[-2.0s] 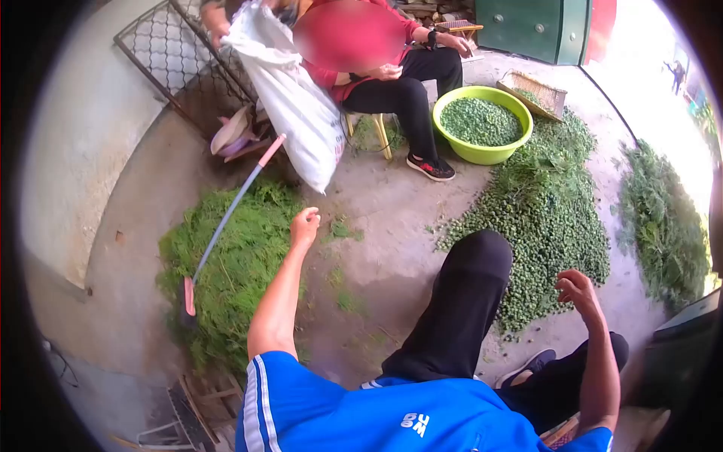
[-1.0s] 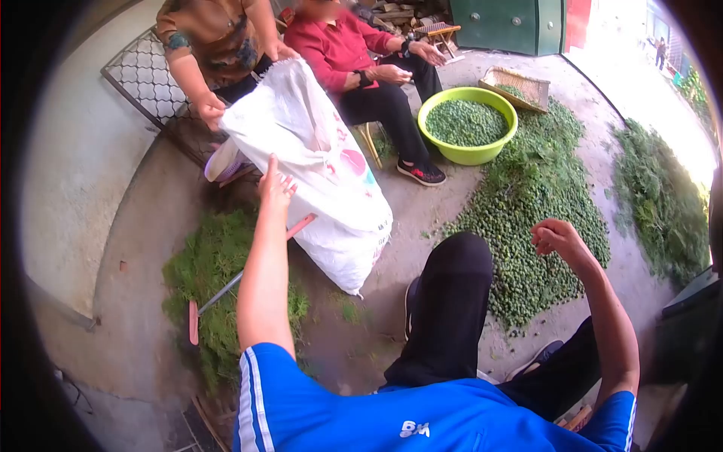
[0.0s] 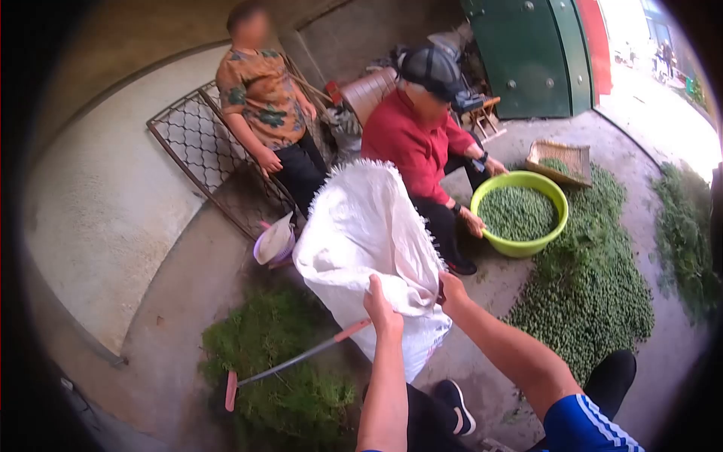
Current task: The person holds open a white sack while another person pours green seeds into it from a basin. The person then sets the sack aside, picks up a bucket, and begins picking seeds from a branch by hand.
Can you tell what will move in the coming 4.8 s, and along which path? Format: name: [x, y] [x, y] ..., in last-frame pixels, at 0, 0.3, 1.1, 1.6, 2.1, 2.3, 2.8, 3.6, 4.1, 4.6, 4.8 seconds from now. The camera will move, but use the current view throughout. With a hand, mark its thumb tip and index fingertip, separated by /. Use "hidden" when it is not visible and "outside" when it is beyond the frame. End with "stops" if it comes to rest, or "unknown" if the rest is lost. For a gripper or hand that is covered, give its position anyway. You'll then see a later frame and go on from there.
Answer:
white woven sack: [371, 260] [382, 262] [424, 309] [407, 297] [415, 294] [417, 300] [444, 313] [431, 334] [418, 326] [429, 310] [432, 298]
pink broom with gray handle: [291, 362] [291, 362] [291, 362] [297, 367] [296, 405] [283, 396] stops
left hand: [371, 278]/[378, 276] [380, 272]/[393, 267] [383, 359]/[392, 348] [373, 338]/[368, 332] [368, 412]/[369, 396] [349, 361]/[332, 342] [382, 316]/[385, 302] [340, 318]/[356, 315] [380, 340]/[395, 341] [375, 304]/[389, 302] [380, 272]/[393, 266]
right hand: [438, 273]/[432, 274] [457, 265]/[446, 265] [481, 314]/[472, 314] [479, 306]/[470, 303] [476, 329]/[469, 333] [481, 333]/[475, 337] [508, 295]/[507, 291] [510, 319]/[508, 315] [434, 332]/[437, 328] [487, 291]/[481, 298] [515, 254]/[507, 262]

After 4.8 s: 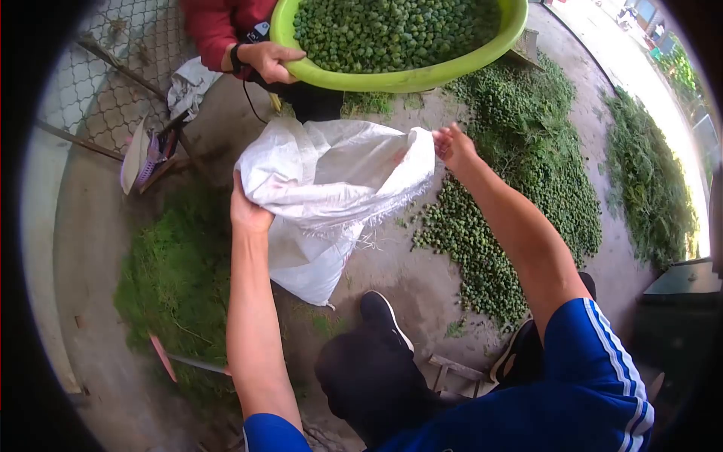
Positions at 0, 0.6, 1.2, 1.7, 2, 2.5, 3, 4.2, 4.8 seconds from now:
white woven sack: [325, 198] [325, 193] [326, 207] [320, 194] [314, 190] [324, 186] [332, 184] [324, 185] [319, 188]
left hand: [237, 170]/[258, 155] [214, 138]/[256, 146] [233, 168]/[266, 171] [247, 122]/[259, 120] [244, 103]/[257, 100] [234, 107]/[236, 98] [304, 139]/[299, 96] [218, 134]/[216, 125] [208, 138]/[207, 128]
right hand: [448, 128]/[435, 138] [440, 124]/[425, 118] [444, 86]/[438, 83] [442, 109]/[428, 108] [466, 84]/[455, 82] [468, 75]/[459, 72] [477, 69]/[458, 74] [506, 51]/[463, 72] [504, 49]/[460, 71]

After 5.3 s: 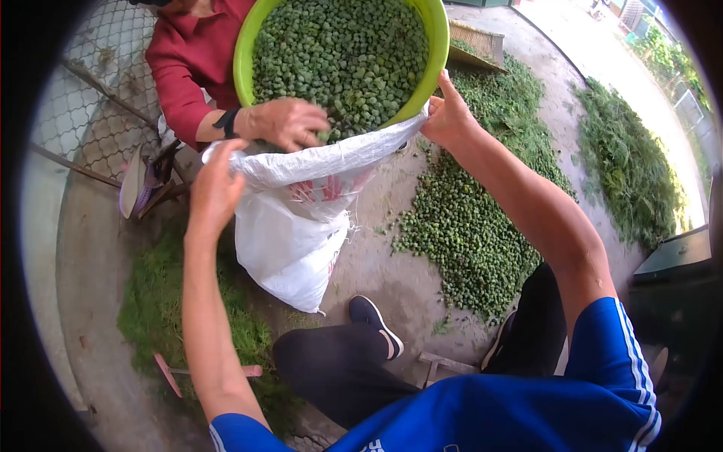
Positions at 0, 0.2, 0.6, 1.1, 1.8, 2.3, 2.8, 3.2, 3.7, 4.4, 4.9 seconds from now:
white woven sack: [299, 212] [312, 222] [305, 226] [305, 225] [307, 222] [304, 225] [303, 226] [306, 222] [301, 225] [312, 221] [315, 221]
left hand: [240, 173]/[241, 146] [263, 184]/[265, 170] [260, 183]/[261, 173] [256, 183]/[257, 172] unknown

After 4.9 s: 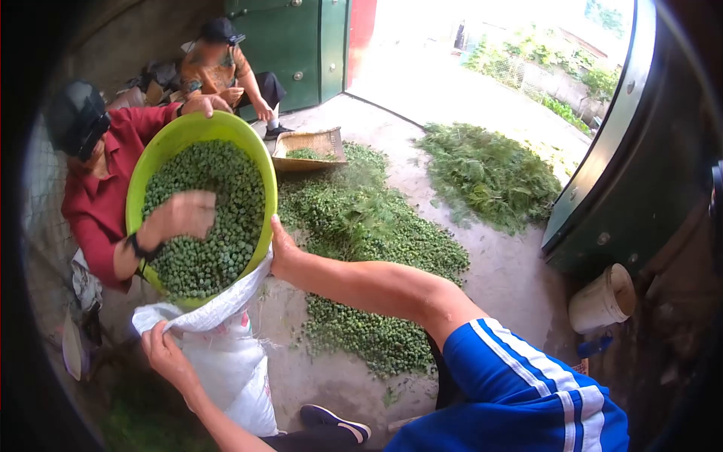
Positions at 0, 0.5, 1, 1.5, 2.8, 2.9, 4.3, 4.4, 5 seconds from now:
white woven sack: [224, 353] [212, 353] [215, 358] [210, 357] [212, 357] [213, 356] [231, 363] [233, 364] [226, 364]
left hand: [164, 336]/[160, 326] [164, 335]/[162, 322] [164, 335]/[163, 323] [164, 336]/[162, 323] [165, 334]/[163, 322] [164, 332]/[162, 321] [184, 333]/[181, 322] [188, 333]/[186, 323] [173, 320]/[158, 324]
right hand: [273, 214]/[260, 229] [273, 216]/[260, 229] [276, 216]/[257, 233] [274, 216]/[253, 234] [274, 217]/[257, 226] [273, 219]/[256, 228] [259, 244]/[259, 236] stops

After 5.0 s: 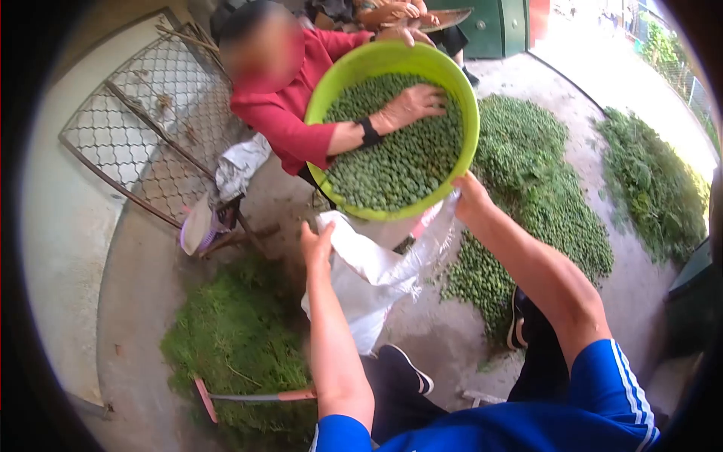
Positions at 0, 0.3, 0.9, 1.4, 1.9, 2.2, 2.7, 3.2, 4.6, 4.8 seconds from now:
white woven sack: [371, 277] [370, 271] [372, 276] [372, 268] [372, 266] [372, 266] [368, 266] [371, 262] stops
left hand: [333, 223]/[312, 223] [334, 225]/[334, 225] [308, 214]/[319, 211] [306, 212]/[316, 205] [305, 209]/[315, 203] [308, 211]/[322, 204] [297, 218]/[308, 211] [308, 206]/[312, 204] [322, 216]/[331, 212] [321, 214]/[329, 211]

